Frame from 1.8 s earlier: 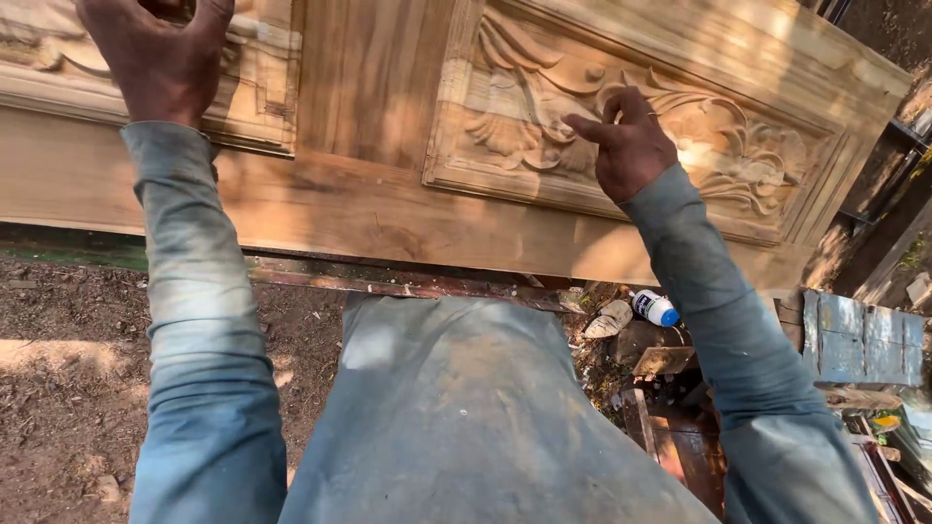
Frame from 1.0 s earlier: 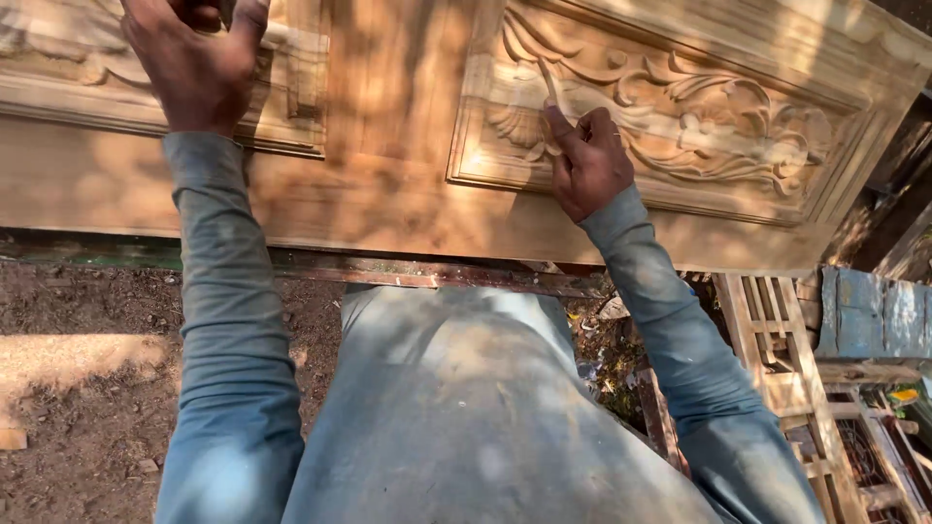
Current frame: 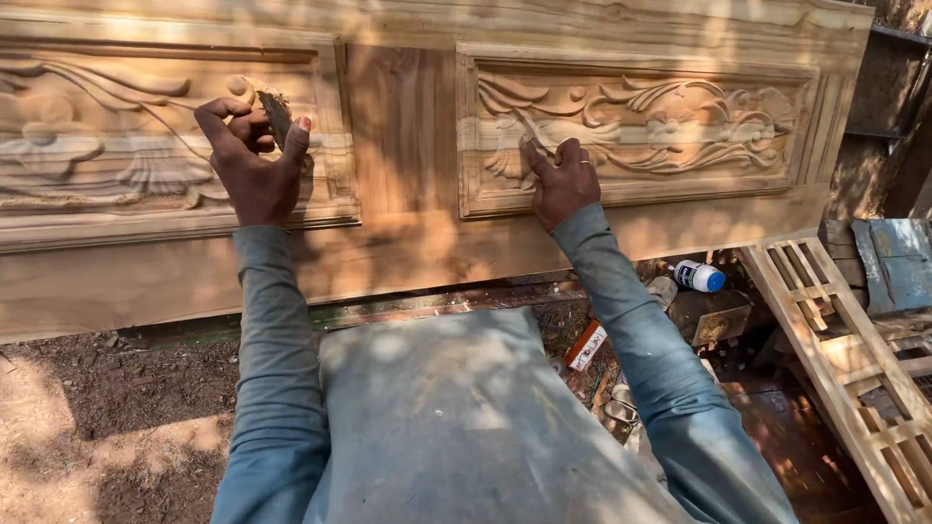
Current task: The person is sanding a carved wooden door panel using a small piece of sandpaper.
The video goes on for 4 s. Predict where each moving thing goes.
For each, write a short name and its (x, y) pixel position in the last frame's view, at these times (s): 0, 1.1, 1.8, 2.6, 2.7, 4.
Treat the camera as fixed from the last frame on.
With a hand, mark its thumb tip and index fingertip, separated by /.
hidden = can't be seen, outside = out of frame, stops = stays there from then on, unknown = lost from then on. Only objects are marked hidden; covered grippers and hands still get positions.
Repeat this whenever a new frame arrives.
small flat scraper with wood putty: (275, 116) (279, 108) (259, 130) (159, 227) (189, 203) (652, 227)
thin wooden applicator stick: (533, 131) (545, 144) (570, 119) hidden hidden (697, 259)
left hand: (302, 120)/(242, 106) (312, 114)/(253, 103) (284, 137)/(232, 130) (194, 227)/(143, 224) (224, 210)/(167, 203) (651, 254)/(650, 212)
right hand: (545, 175)/(524, 141) (559, 153)/(539, 137) (560, 136)/(539, 109) (563, 132)/(541, 112) (556, 150)/(532, 119) (697, 272)/(691, 247)

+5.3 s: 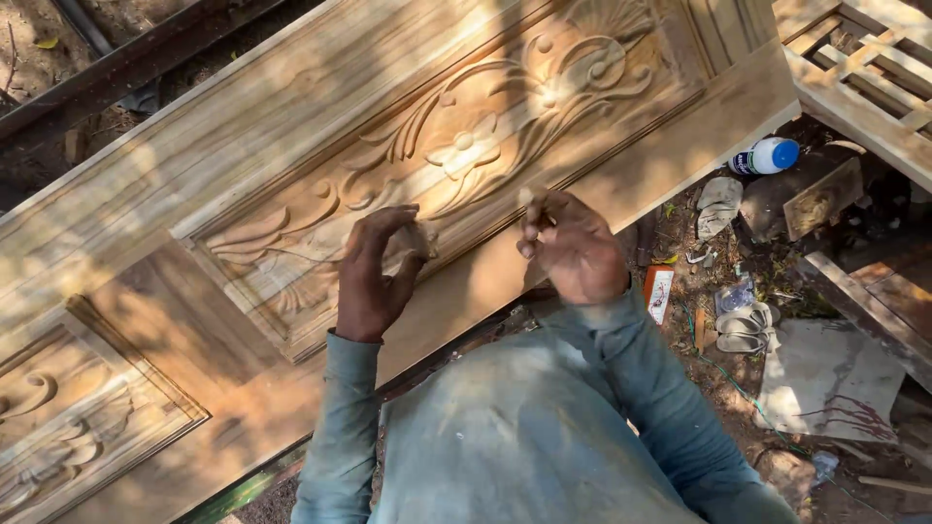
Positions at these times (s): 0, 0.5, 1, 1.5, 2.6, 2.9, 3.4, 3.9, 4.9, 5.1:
small flat scraper with wood putty: (412, 240) (327, 244) (317, 240) stops
thin wooden applicator stick: (532, 205) (544, 100) (534, 113) (536, 117) (505, 133) (557, 109) (527, 119) (639, 96) (626, 57) (625, 66)
left hand: (422, 252)/(410, 215) (351, 249)/(301, 241) (346, 245)/(298, 239) (341, 246)/(293, 241) (348, 244)/(299, 239) stops
right hand: (551, 228)/(532, 192) (560, 125)/(534, 105) (533, 128)/(523, 113) (540, 133)/(526, 128) (531, 138)/(518, 147) (585, 138)/(551, 109) (521, 133)/(513, 123) (640, 129)/(630, 97) (641, 85)/(625, 62) (634, 84)/(625, 65)

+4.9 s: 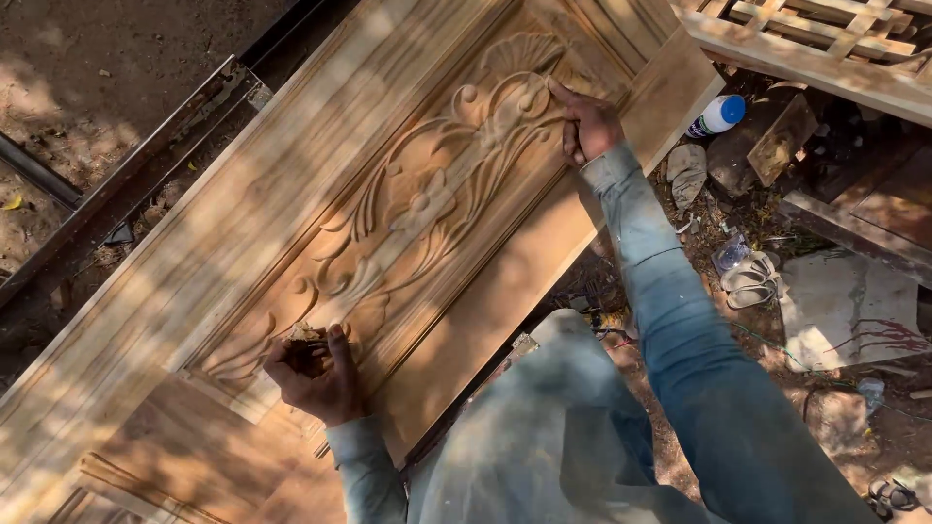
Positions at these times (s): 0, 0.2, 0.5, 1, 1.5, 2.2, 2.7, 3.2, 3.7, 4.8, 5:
thin wooden applicator stick: (550, 82) (552, 90) (556, 82) (564, 70) (571, 58) (591, 72) (568, 60) (556, 67) hidden (567, 79) (564, 82)
right hand: (572, 102)/(551, 86) (566, 103)/(552, 88) (577, 90)/(566, 82) (567, 108)/(548, 95) (585, 82)/(567, 58) (599, 62)/(588, 80) (574, 61)/(563, 78) (554, 63)/(560, 100) (573, 46)/(587, 45) (584, 92)/(573, 84) (583, 102)/(570, 99)

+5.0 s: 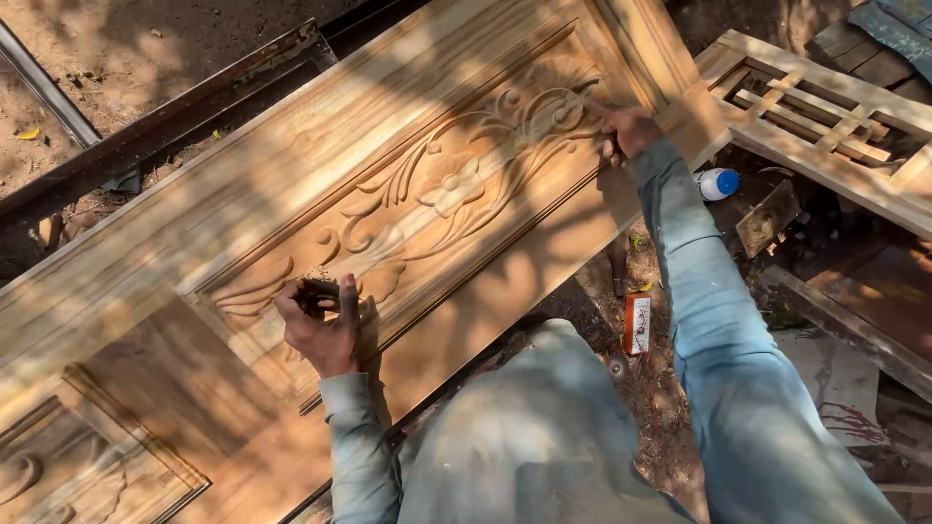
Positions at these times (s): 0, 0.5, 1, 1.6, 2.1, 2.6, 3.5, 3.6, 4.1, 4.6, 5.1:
thin wooden applicator stick: (590, 102) (597, 92) (592, 101) (587, 111) (578, 103) (569, 95) (563, 115) (563, 100) (545, 128) (560, 115) (547, 132)
right hand: (604, 121)/(592, 119) (611, 112)/(589, 92) (605, 117)/(590, 105) (599, 125)/(584, 109) (592, 117)/(579, 98) (588, 112)/(568, 100) (574, 122)/(554, 117) (573, 117)/(556, 104) (546, 137)/(533, 140) (566, 125)/(557, 111) (556, 141)/(547, 121)

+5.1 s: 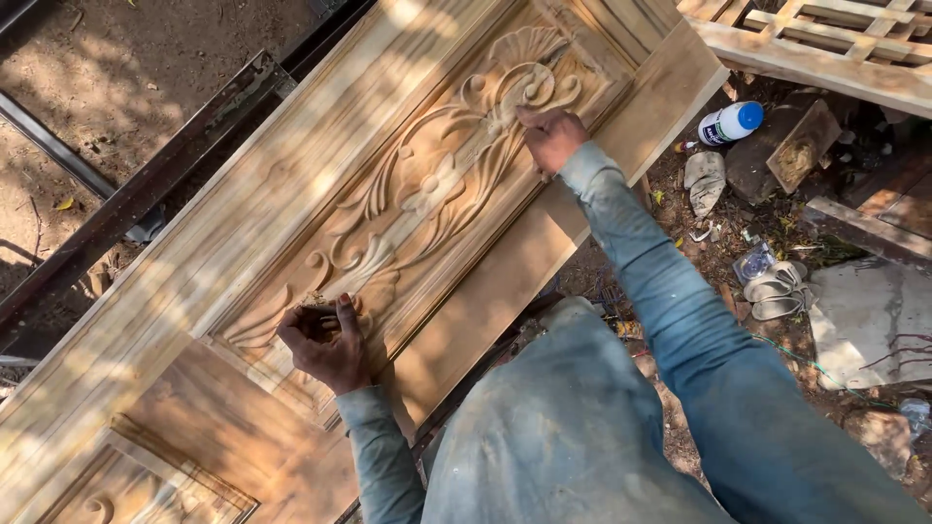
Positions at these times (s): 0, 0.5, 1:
thin wooden applicator stick: (521, 114) (544, 74) hidden
right hand: (533, 122)/(520, 102) (555, 84)/(542, 100) (556, 80)/(558, 86)

